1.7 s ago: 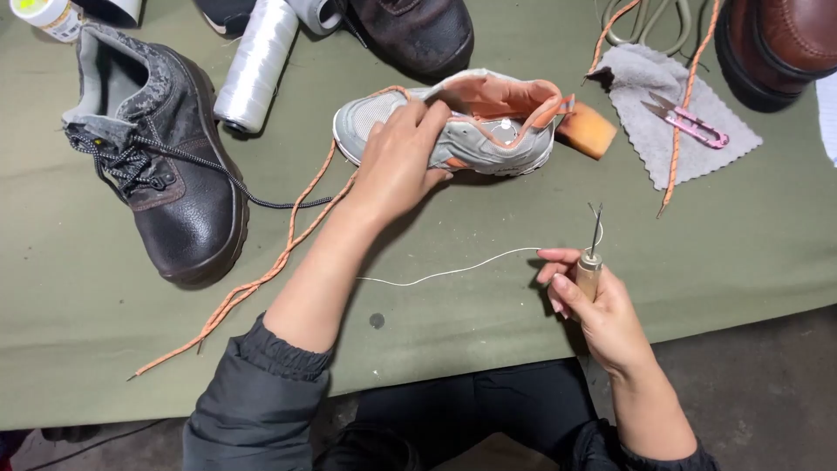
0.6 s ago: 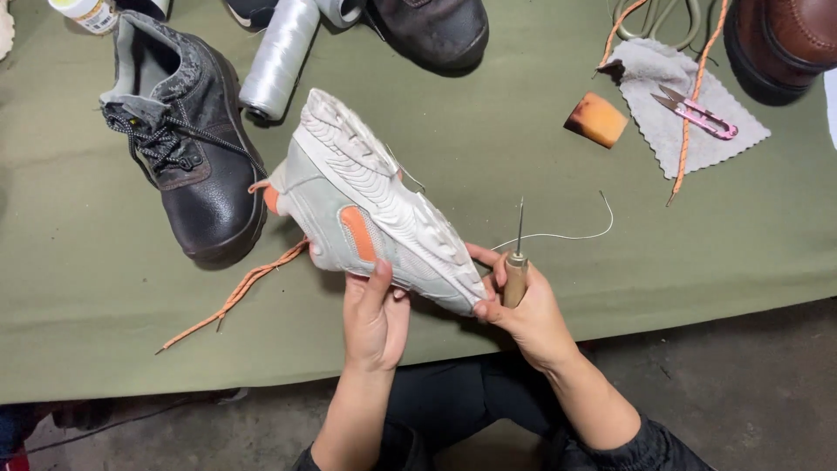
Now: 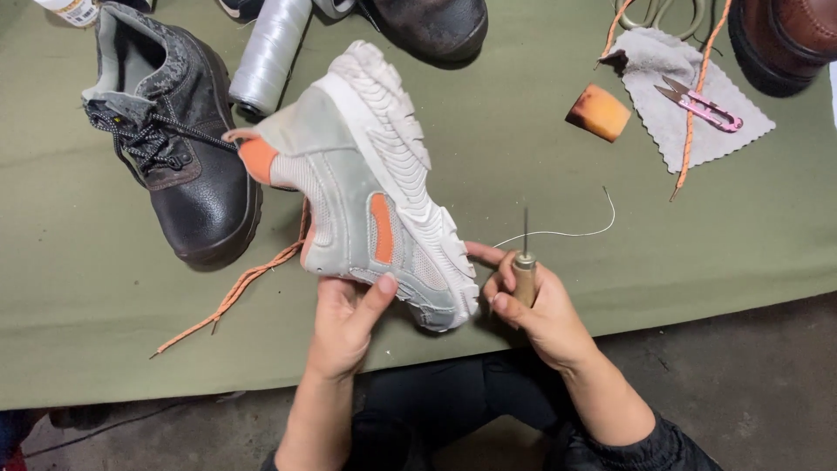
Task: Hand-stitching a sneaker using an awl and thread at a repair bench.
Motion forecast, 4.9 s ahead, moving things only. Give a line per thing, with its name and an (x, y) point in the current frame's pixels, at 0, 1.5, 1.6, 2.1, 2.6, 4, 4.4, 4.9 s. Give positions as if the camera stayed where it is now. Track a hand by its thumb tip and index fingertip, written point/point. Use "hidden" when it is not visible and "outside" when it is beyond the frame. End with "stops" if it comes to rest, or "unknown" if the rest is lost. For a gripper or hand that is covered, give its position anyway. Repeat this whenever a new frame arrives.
grey and orange sneaker: (366, 196) (448, 131) (434, 146) (440, 150) (432, 149) (473, 117) (468, 91) (469, 99)
wooden-handled awl: (524, 272) (514, 265) (520, 260) (550, 243) (542, 190) (503, 234) (486, 203) (479, 202)
left hand: (394, 275)/(376, 224) (401, 120)/(387, 121) (398, 118)/(364, 119) (375, 108)/(409, 101) (406, 188)/(400, 162) (430, 122)/(397, 126) (429, 99)/(414, 98) (431, 105)/(398, 122)
right hand: (486, 295)/(510, 289) (488, 262)/(476, 229) (492, 255)/(480, 226) (523, 235)/(520, 203) (519, 180)/(528, 137) (500, 247)/(483, 209) (485, 210)/(466, 177) (478, 211)/(462, 182)

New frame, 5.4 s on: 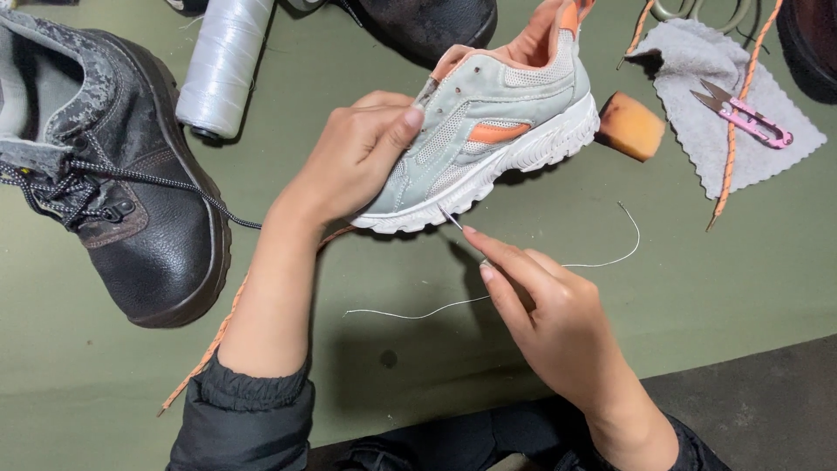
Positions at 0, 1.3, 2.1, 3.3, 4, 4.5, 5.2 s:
grey and orange sneaker: (484, 133) (484, 134) (489, 157) (489, 168) (483, 166) (482, 156) (484, 143)
wooden-handled awl: (492, 262) (492, 262) (483, 281) (467, 276) (473, 276) (480, 268) (494, 271)
left hand: (415, 116)/(407, 152) (407, 109)/(417, 151) (438, 163)/(422, 170) (440, 162)/(418, 174) (440, 155)/(411, 171) (432, 139)/(396, 161) (424, 142)/(419, 151)
right hand: (492, 273)/(472, 237) (494, 273)/(474, 236) (494, 284)/(473, 257) (484, 296)/(459, 252) (503, 288)/(460, 251) (471, 273)/(462, 242) (480, 273)/(463, 234)

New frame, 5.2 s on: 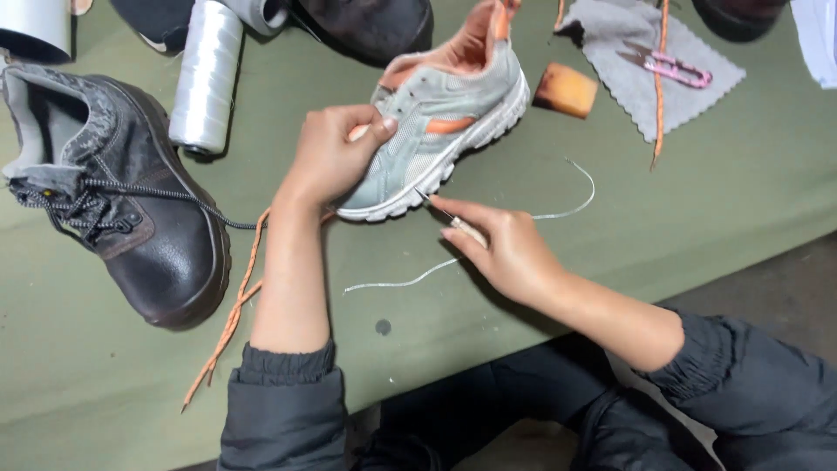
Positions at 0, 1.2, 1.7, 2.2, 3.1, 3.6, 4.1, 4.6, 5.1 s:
grey and orange sneaker: (438, 120) (436, 129) (437, 136) (437, 132) (438, 135) (432, 152) (481, 200) (466, 140) (467, 154)
wooden-handled awl: (463, 229) (450, 235) (454, 235) (449, 236) (448, 233) (445, 266) (456, 271) (467, 278) (477, 265)
left hand: (386, 128)/(385, 138) (387, 131)/(380, 152) (390, 140)/(383, 157) (392, 138)/(387, 153) (397, 134)/(381, 151) (417, 226)/(381, 197) (380, 278)/(397, 310) (417, 205)/(396, 202) (421, 190)/(404, 175)
right hand: (451, 232)/(431, 201) (442, 232)/(424, 202) (450, 243)/(418, 209) (454, 247)/(421, 214) (435, 232)/(423, 214) (433, 266)/(417, 247) (442, 293)/(450, 289) (456, 290)/(441, 261) (469, 271)/(461, 247)

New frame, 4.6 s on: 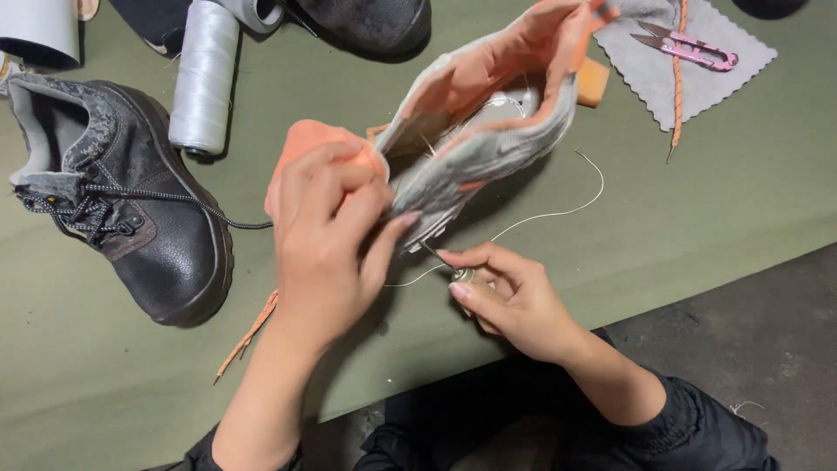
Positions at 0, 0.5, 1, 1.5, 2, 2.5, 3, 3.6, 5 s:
grey and orange sneaker: (458, 137) (468, 149) (460, 152) (453, 143) (457, 136) (464, 148) (467, 152) (462, 146) (442, 162)
wooden-handled awl: (468, 277) (480, 262) (477, 271) (474, 268) (465, 263) (475, 255) (473, 256) (482, 268) (476, 270)
left hand: (407, 207)/(386, 203) (421, 187)/(402, 172) (408, 172)/(391, 170) (400, 165)/(386, 168) (404, 166)/(388, 168) (421, 181)/(404, 177) (422, 184)/(406, 180) (416, 190)/(402, 187) (417, 210)/(400, 213)
right hand: (456, 290)/(442, 260) (471, 270)/(463, 246) (464, 273)/(464, 255) (467, 260)/(458, 251) (466, 261)/(460, 251) (467, 259)/(474, 244) (466, 256)/(469, 242) (468, 269)/(476, 246) (464, 276)/(466, 255)

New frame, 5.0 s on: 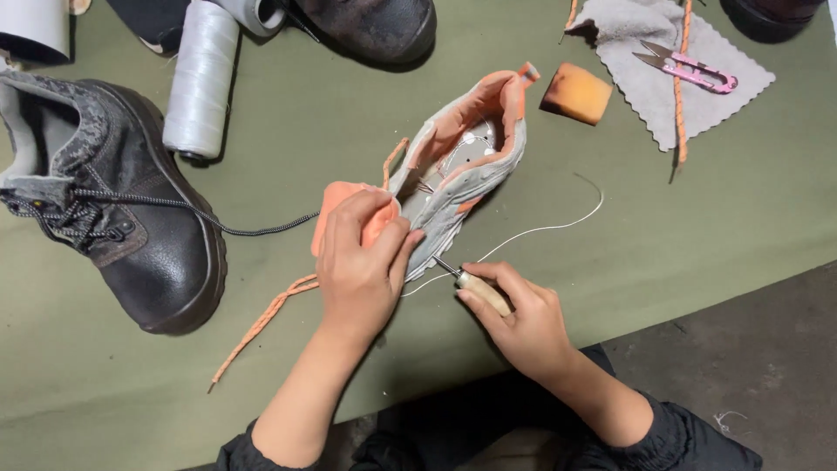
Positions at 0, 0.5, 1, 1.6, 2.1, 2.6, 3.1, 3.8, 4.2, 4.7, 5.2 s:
grey and orange sneaker: (445, 177) (428, 193) (428, 193) (428, 193) (428, 197) (446, 179) (442, 220) (447, 215) (438, 237) (428, 229) (436, 233)
wooden-handled awl: (477, 288) (465, 317) stops
length of white thread: (500, 246) (500, 246) (496, 246) (472, 321) (434, 168) (446, 217) (398, 283) (408, 251) (399, 287) (392, 264) (396, 283)
left hand: (419, 226)/(402, 228) (417, 290)/(400, 292) (410, 312)/(400, 320) (393, 356)/(396, 354) (377, 210)/(377, 217) (410, 238)/(416, 246) (417, 292)/(421, 278) (415, 279)/(419, 276) (419, 318)/(417, 314) (403, 294)/(406, 288) (402, 303)/(408, 295)
right hand: (464, 291)/(466, 270) (497, 291)/(498, 263) (475, 334)/(466, 306) (516, 338)/(500, 327) (431, 153)/(449, 167) (448, 211)/(466, 213) (457, 251)/(466, 254) (446, 237)/(460, 243) (442, 263)/(460, 272) (438, 261)/(446, 255) (445, 260)/(456, 264)

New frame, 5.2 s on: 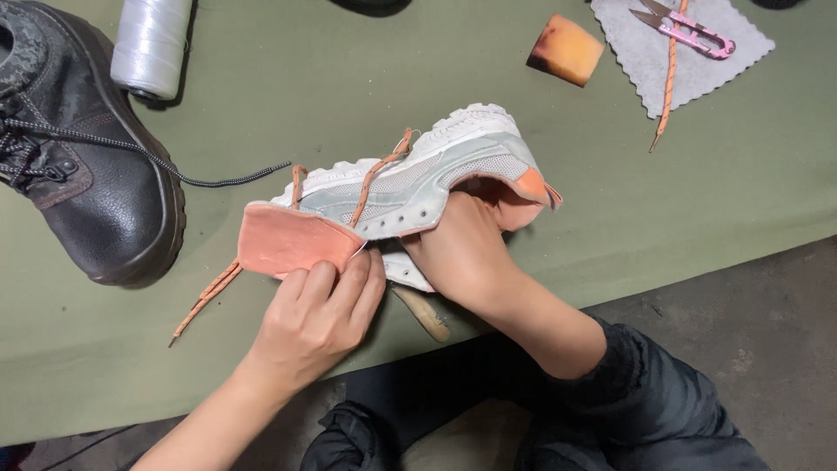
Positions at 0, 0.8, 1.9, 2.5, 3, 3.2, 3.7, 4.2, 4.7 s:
grey and orange sneaker: (405, 196) (402, 212) (405, 217) (414, 228) (412, 216) (401, 214) (374, 182) (394, 184) (382, 197)
length of white thread: (362, 247) (359, 264) (348, 276) (353, 270) (439, 253) (434, 246) (382, 195) (393, 195) (396, 209)
left hand: (359, 265)/(367, 256) (374, 279)/(367, 270) (360, 289)/(368, 274) (353, 283)/(365, 274) (342, 287)/(356, 277) (357, 330)/(362, 302) (339, 233)/(338, 264) (385, 255)/(344, 254) (320, 266)/(335, 291)
right hand: (414, 225)/(425, 231) (464, 198)/(469, 189) (402, 277)/(402, 237) (459, 352)/(451, 336) (391, 320)/(396, 309) (410, 328)/(427, 322) (401, 302)/(402, 296) (402, 302)/(407, 293) (427, 259)/(416, 247)

